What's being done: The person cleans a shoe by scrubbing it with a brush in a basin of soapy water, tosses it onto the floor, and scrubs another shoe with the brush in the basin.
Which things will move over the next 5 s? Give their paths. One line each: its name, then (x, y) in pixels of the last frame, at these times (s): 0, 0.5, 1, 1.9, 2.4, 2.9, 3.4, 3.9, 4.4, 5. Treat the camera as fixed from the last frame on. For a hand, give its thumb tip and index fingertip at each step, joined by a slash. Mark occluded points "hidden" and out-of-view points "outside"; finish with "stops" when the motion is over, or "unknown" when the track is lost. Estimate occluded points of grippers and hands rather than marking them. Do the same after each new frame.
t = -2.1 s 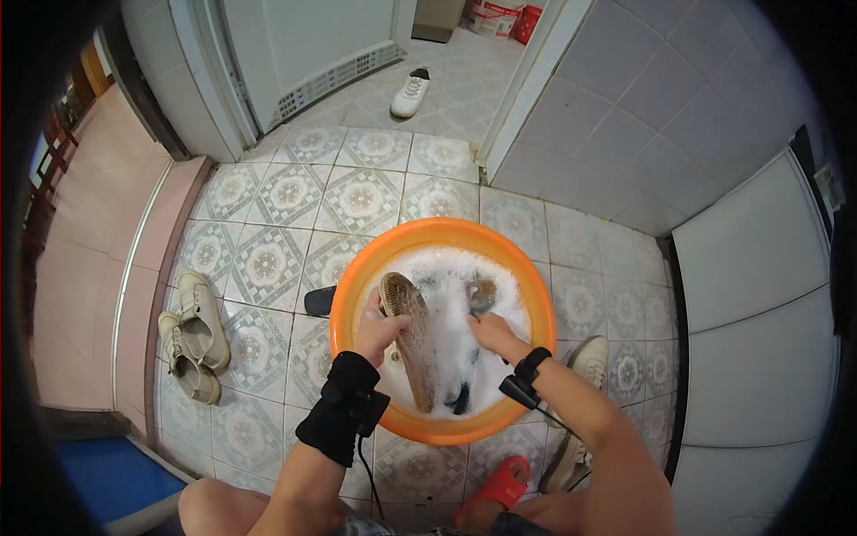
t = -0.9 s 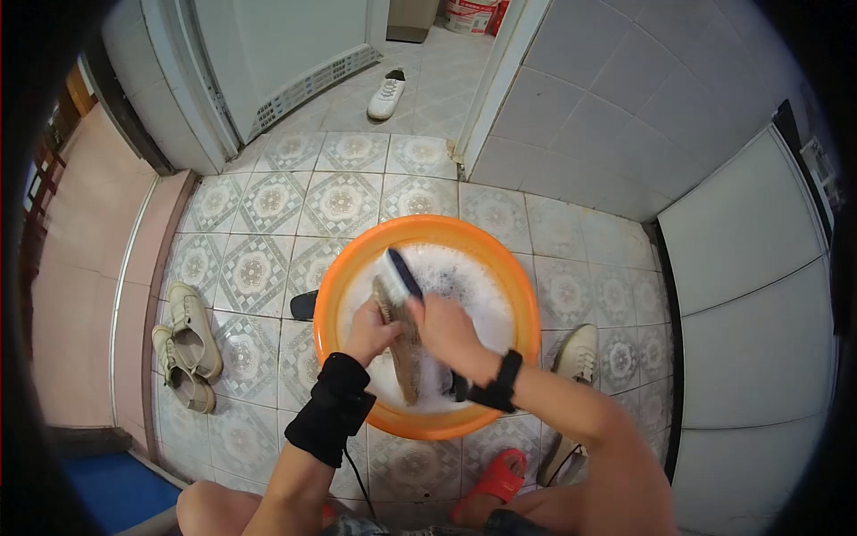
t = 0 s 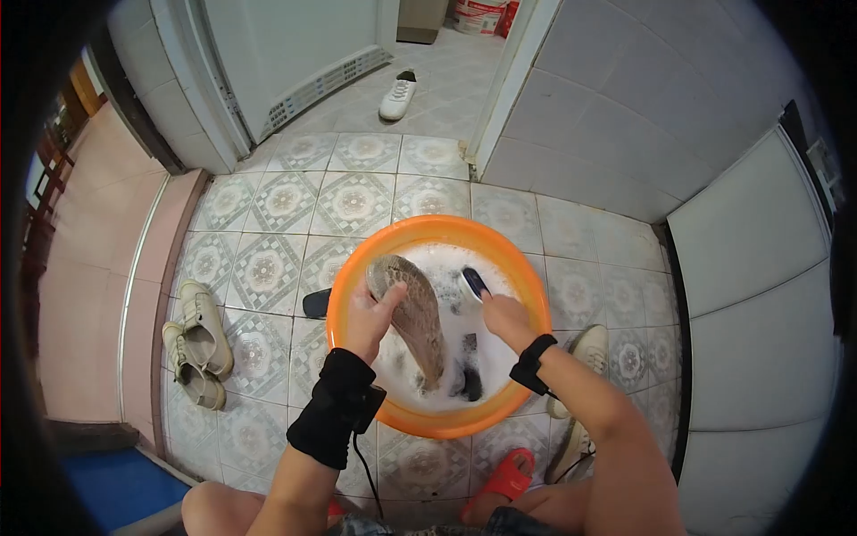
white sneaker with tan sole: (412, 316) (405, 327) (392, 308) (401, 297) (402, 303) (402, 295) (407, 297) (399, 296) (417, 289) (411, 295)
navy and white scrub brush: (477, 287) (426, 291) (442, 313) (436, 282) (481, 291) (406, 289) (446, 292) (428, 285) (402, 299) (461, 293)
left hand: (405, 292)/(397, 275) (393, 303)/(389, 282) (380, 286)/(374, 269) (390, 306)/(382, 285) (359, 273)/(378, 279) (357, 285)/(376, 281) (364, 284)/(378, 277) (357, 291)/(368, 284) (365, 282)/(379, 280) (366, 291)/(376, 287)
right hand: (480, 297)/(490, 311) (442, 315)/(450, 331) (458, 319)/(465, 335) (444, 298)/(456, 311) (480, 304)/(491, 320) (422, 309)/(437, 319) (449, 304)/(460, 319) (433, 304)/(445, 321) (422, 319)/(436, 333) (465, 305)/(476, 321)

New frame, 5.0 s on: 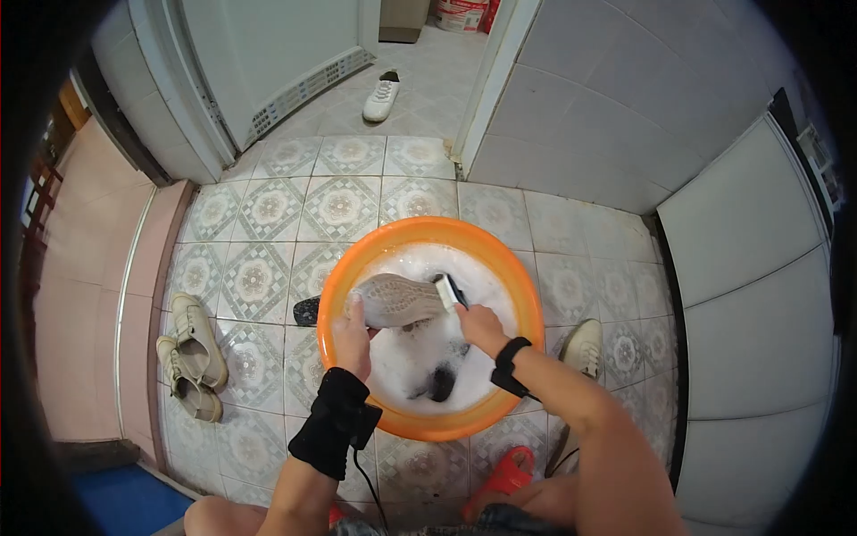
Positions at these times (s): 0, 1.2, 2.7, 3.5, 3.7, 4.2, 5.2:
white sneaker with tan sole: (400, 300) (388, 301) (384, 299) (381, 301) (388, 299) (388, 303) (405, 300)
navy and white scrub brush: (451, 295) (420, 292) (397, 295) (420, 286) (433, 292) (430, 287) (447, 271)
left hand: (355, 298)/(365, 294) (352, 302)/(360, 301) (347, 301)/(356, 304) (356, 303)/(363, 304) (362, 300)/(369, 301) (367, 305)/(352, 285) (377, 336)/(376, 325)
right hand: (456, 306)/(468, 322) (426, 304)/(436, 318) (405, 311)/(417, 327) (423, 304)/(436, 317) (440, 306)/(453, 318) (435, 298)/(449, 311) (448, 293)/(462, 305)

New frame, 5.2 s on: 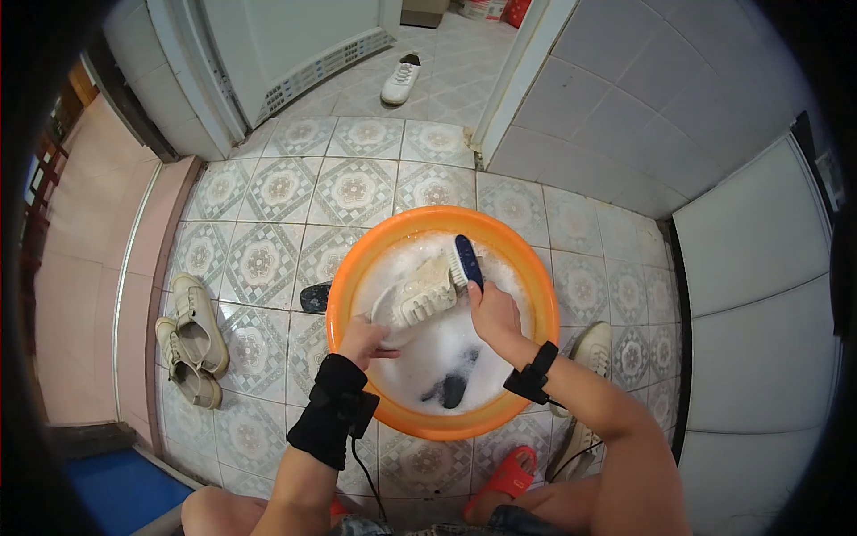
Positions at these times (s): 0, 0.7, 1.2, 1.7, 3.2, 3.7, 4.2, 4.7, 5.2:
white sneaker with tan sole: (420, 293) (430, 305) (433, 291) (430, 292) (421, 292) (420, 298) (427, 294) (433, 298) (422, 314)
navy and white scrub brush: (467, 265) (448, 276) (414, 310) (416, 318) (480, 306) (461, 271) (471, 276) (460, 289) (483, 297)
left hand: (390, 329)/(389, 317) (417, 340)/(418, 320) (407, 336)/(411, 319) (399, 336)/(401, 313) (380, 309)/(389, 309) (399, 323)/(398, 309) (407, 331)/(391, 317) (435, 325)/(409, 288) (425, 323)/(410, 304)
right hand: (468, 289)/(479, 301) (453, 293)/(464, 308) (427, 332)/(441, 343) (434, 335)/(445, 348) (477, 304)/(473, 333) (464, 288)/(479, 300) (466, 291)/(475, 307) (453, 314)/(459, 318) (482, 313)/(489, 326)

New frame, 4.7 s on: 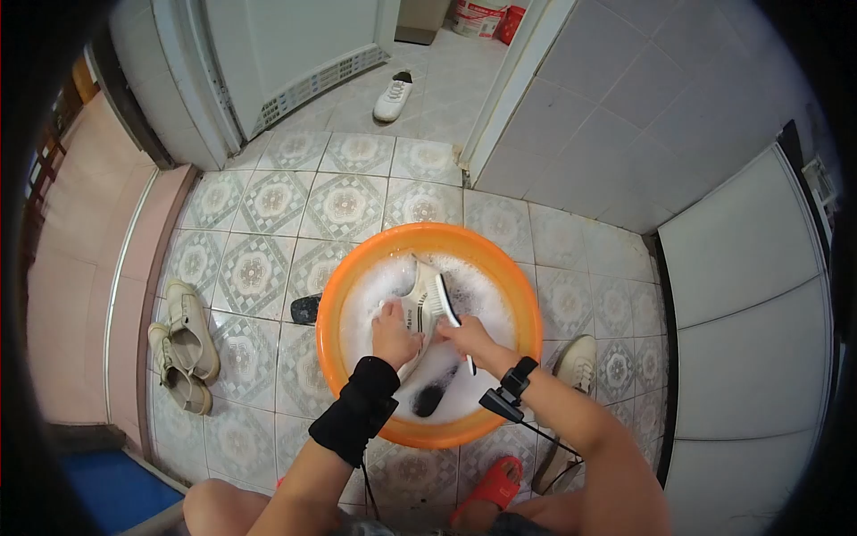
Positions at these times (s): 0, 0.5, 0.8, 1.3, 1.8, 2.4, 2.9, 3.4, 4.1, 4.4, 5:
white sneaker with tan sole: (419, 311) (408, 327) (400, 319) (393, 328) (365, 306) (363, 300) (363, 297) (351, 281) (381, 279) (380, 284) (378, 288)
navy and white scrub brush: (445, 303) (468, 310) (453, 308) (409, 290) (446, 303) (386, 287) (395, 348) (428, 322) (404, 266) (391, 272) (400, 283)
left hand: (421, 337)/(396, 301) (411, 335)/(397, 317) (404, 334)/(392, 317) (394, 340)/(393, 319) (361, 268)/(375, 270) (353, 258)/(370, 260) (356, 259)/(373, 265) (338, 242)/(356, 246) (371, 254)/(390, 256) (370, 251)/(391, 263) (404, 305)/(412, 286)
right hand: (438, 326)/(444, 330) (466, 326)/(473, 338) (457, 325)/(461, 331) (412, 317)/(422, 291) (445, 330)/(457, 310) (384, 329)/(397, 291) (406, 367)/(413, 337) (427, 354)/(440, 327) (396, 314)/(413, 276) (391, 319)/(403, 282) (409, 321)/(416, 285)

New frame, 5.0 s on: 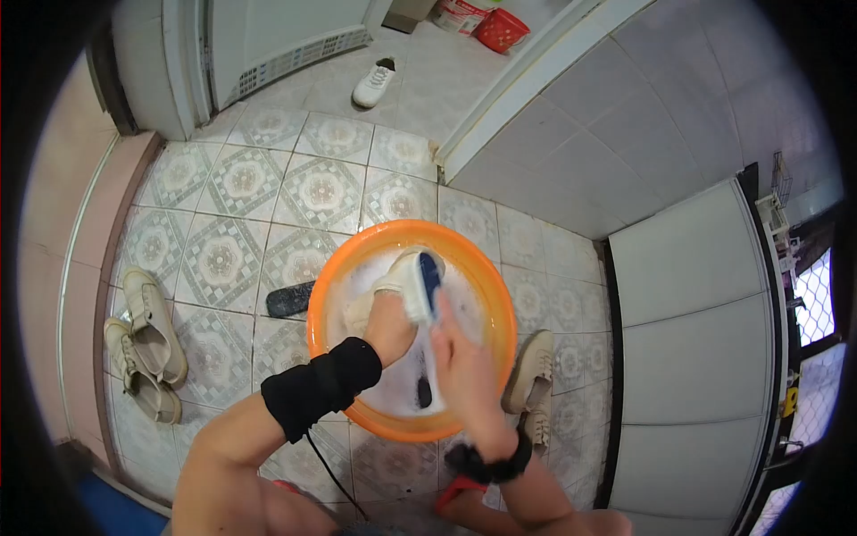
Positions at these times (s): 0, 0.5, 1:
white sneaker with tan sole: (390, 287) (397, 283) (402, 300)
navy and white scrub brush: (428, 285) (444, 260) (451, 271)
left hand: (416, 305)/(425, 286) (419, 311)/(422, 304) (422, 329)/(427, 319)
right hand: (439, 323)/(444, 288) (456, 300)/(463, 265) (464, 310)/(463, 274)

